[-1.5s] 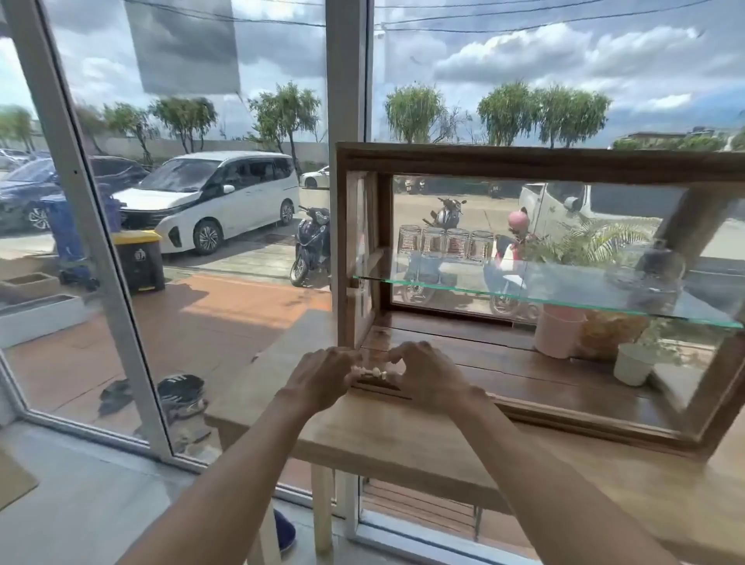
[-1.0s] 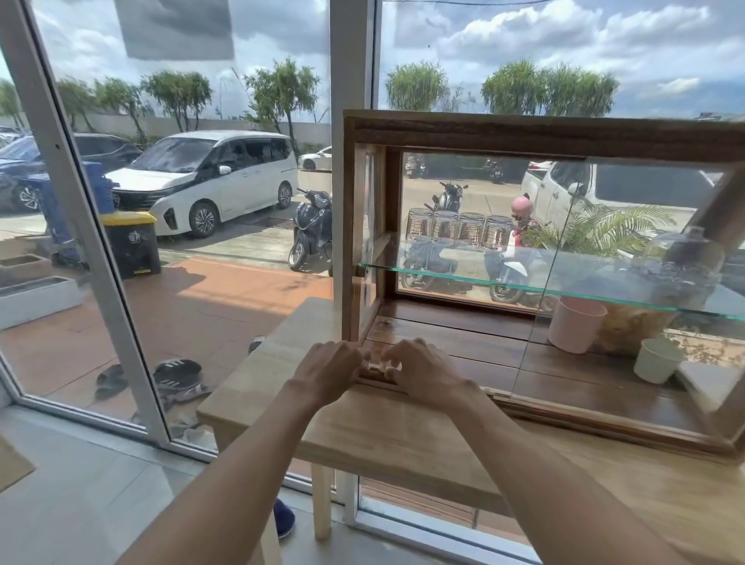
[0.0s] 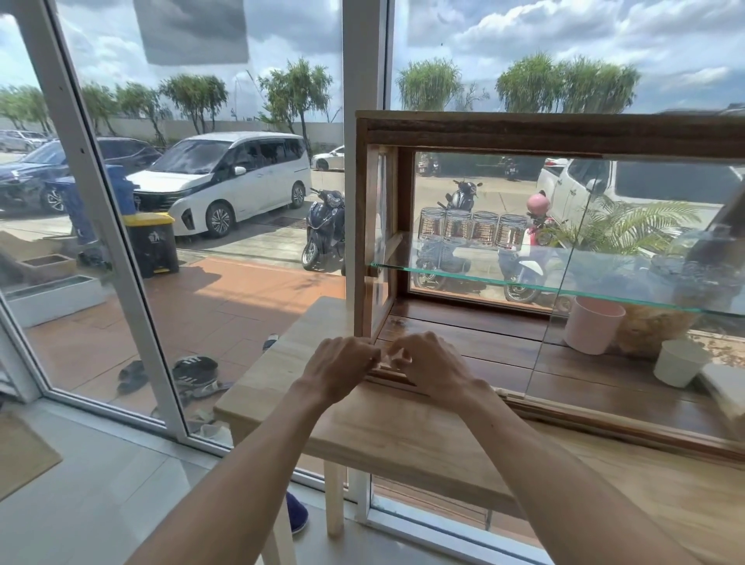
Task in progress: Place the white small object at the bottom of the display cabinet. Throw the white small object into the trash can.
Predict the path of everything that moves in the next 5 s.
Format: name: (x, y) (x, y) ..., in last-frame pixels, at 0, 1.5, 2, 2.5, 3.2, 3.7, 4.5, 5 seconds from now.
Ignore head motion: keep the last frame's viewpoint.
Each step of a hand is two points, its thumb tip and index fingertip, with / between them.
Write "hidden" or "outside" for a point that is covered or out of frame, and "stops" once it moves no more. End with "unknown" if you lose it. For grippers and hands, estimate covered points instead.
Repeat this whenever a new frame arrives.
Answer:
small white bits: (378, 354) outside outside outside hidden hidden hidden hidden
small white bits: (402, 355) outside outside outside hidden hidden hidden hidden
left hand: (373, 356)/(374, 363) outside outside outside (374, 391)/(371, 387) (417, 373)/(420, 359) (426, 370)/(428, 366) (424, 370)/(424, 365)
right hand: (395, 359)/(387, 354) outside outside outside (417, 401)/(409, 385) (452, 379)/(442, 358) (438, 376)/(434, 369) (443, 373)/(432, 372)

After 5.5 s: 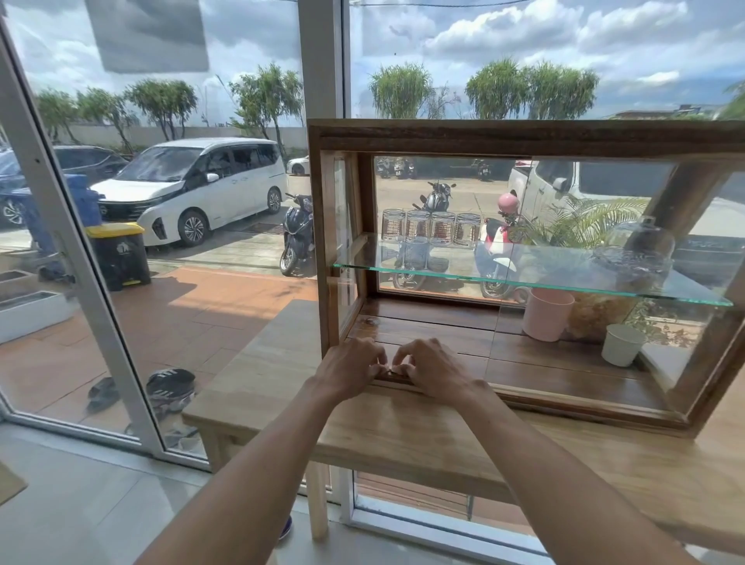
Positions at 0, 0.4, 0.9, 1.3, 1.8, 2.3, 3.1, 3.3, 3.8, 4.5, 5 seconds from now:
small white bits: (382, 368) (369, 353) (297, 399) (185, 524) outside outside hidden hidden hidden hidden hidden
small white bits: (397, 368) (395, 353) (327, 394) (235, 506) outside outside hidden hidden hidden hidden hidden
left hand: (386, 363)/(385, 360) (370, 354)/(368, 353) (300, 399)/(298, 396) (187, 530)/(189, 530) outside outside outside (184, 496)/(175, 499) (366, 400)/(357, 400) (436, 374)/(433, 354) (436, 371)/(437, 361)
right hand: (400, 365)/(393, 366) (387, 354)/(388, 354) (329, 404)/(330, 399) (226, 522)/(231, 514) outside outside (193, 563)/(200, 535) (240, 509)/(243, 485) (436, 386)/(431, 372) (459, 379)/(453, 364) (457, 378)/(448, 367)

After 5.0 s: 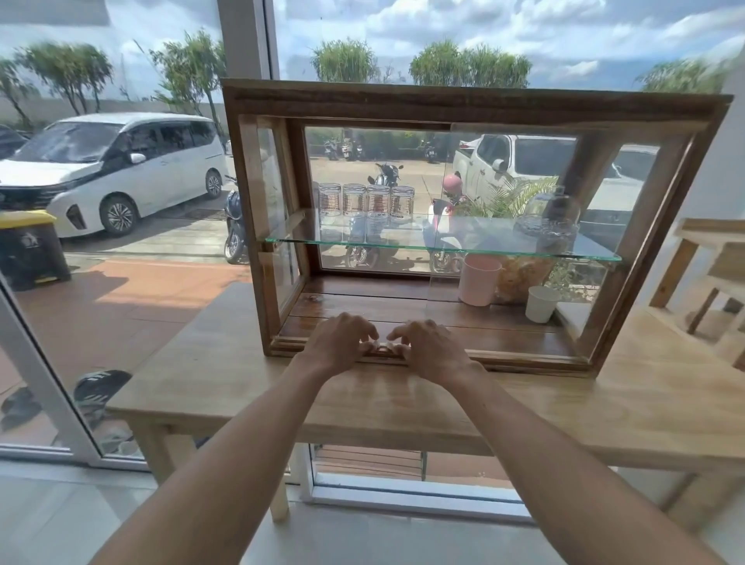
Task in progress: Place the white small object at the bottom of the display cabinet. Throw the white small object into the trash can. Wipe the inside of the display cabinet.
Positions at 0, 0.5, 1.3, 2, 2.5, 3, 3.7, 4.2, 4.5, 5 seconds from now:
small white bits: (376, 346) (373, 346) (342, 348) (198, 446) outside outside outside outside hidden hidden
small white bits: (393, 347) (387, 347) (371, 342) (223, 431) outside outside outside outside hidden hidden
left hand: (377, 339)/(378, 330) (377, 339)/(378, 334) (346, 346)/(342, 347) (175, 471)/(169, 467) outside outside outside outside/(100, 554) (132, 482)/(126, 467) (301, 405)/(293, 382)
right hand: (396, 344)/(388, 335) (395, 345)/(387, 342) (364, 344)/(364, 341) (206, 461)/(205, 448) outside outside outside (151, 548)/(154, 530) (172, 479)/(169, 456) (359, 391)/(352, 376)

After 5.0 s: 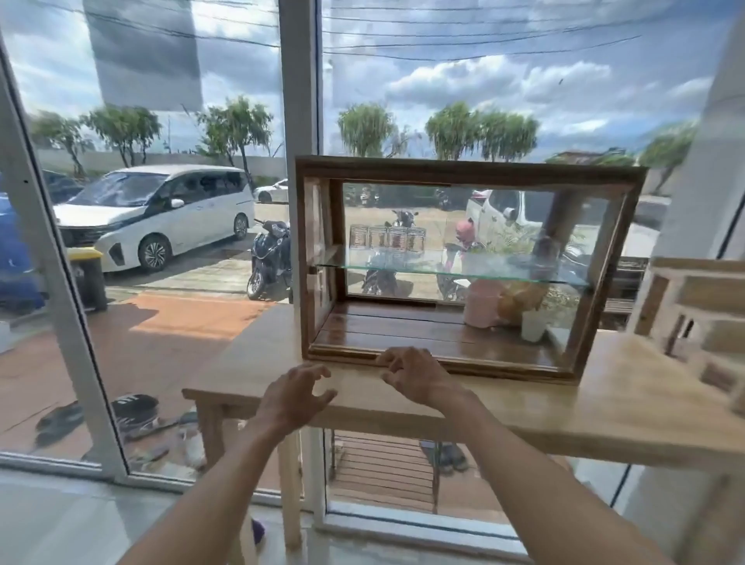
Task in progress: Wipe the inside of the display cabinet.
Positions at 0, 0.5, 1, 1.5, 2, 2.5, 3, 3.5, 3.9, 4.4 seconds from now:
sliding glass cabinet door: (520, 277) (520, 277) (520, 277) (520, 277) (491, 274) (496, 274) (486, 274) (434, 270) (400, 268) (386, 265)
left hand: (336, 388)/(330, 372) (410, 411)/(394, 377) (392, 417)/(381, 366) (393, 419)/(378, 371) (393, 420)/(377, 375) (394, 420)/(375, 385) (394, 419)/(374, 384) (394, 417)/(377, 367) stops
right hand: (381, 377)/(376, 367) (498, 335)/(499, 316) (496, 319)/(523, 256) (479, 336)/(517, 267) (445, 332)/(481, 263) (509, 299)/(564, 279) (489, 305)/(550, 290) (439, 308)/(497, 285) (438, 300)/(461, 279) (430, 309)/(451, 275)

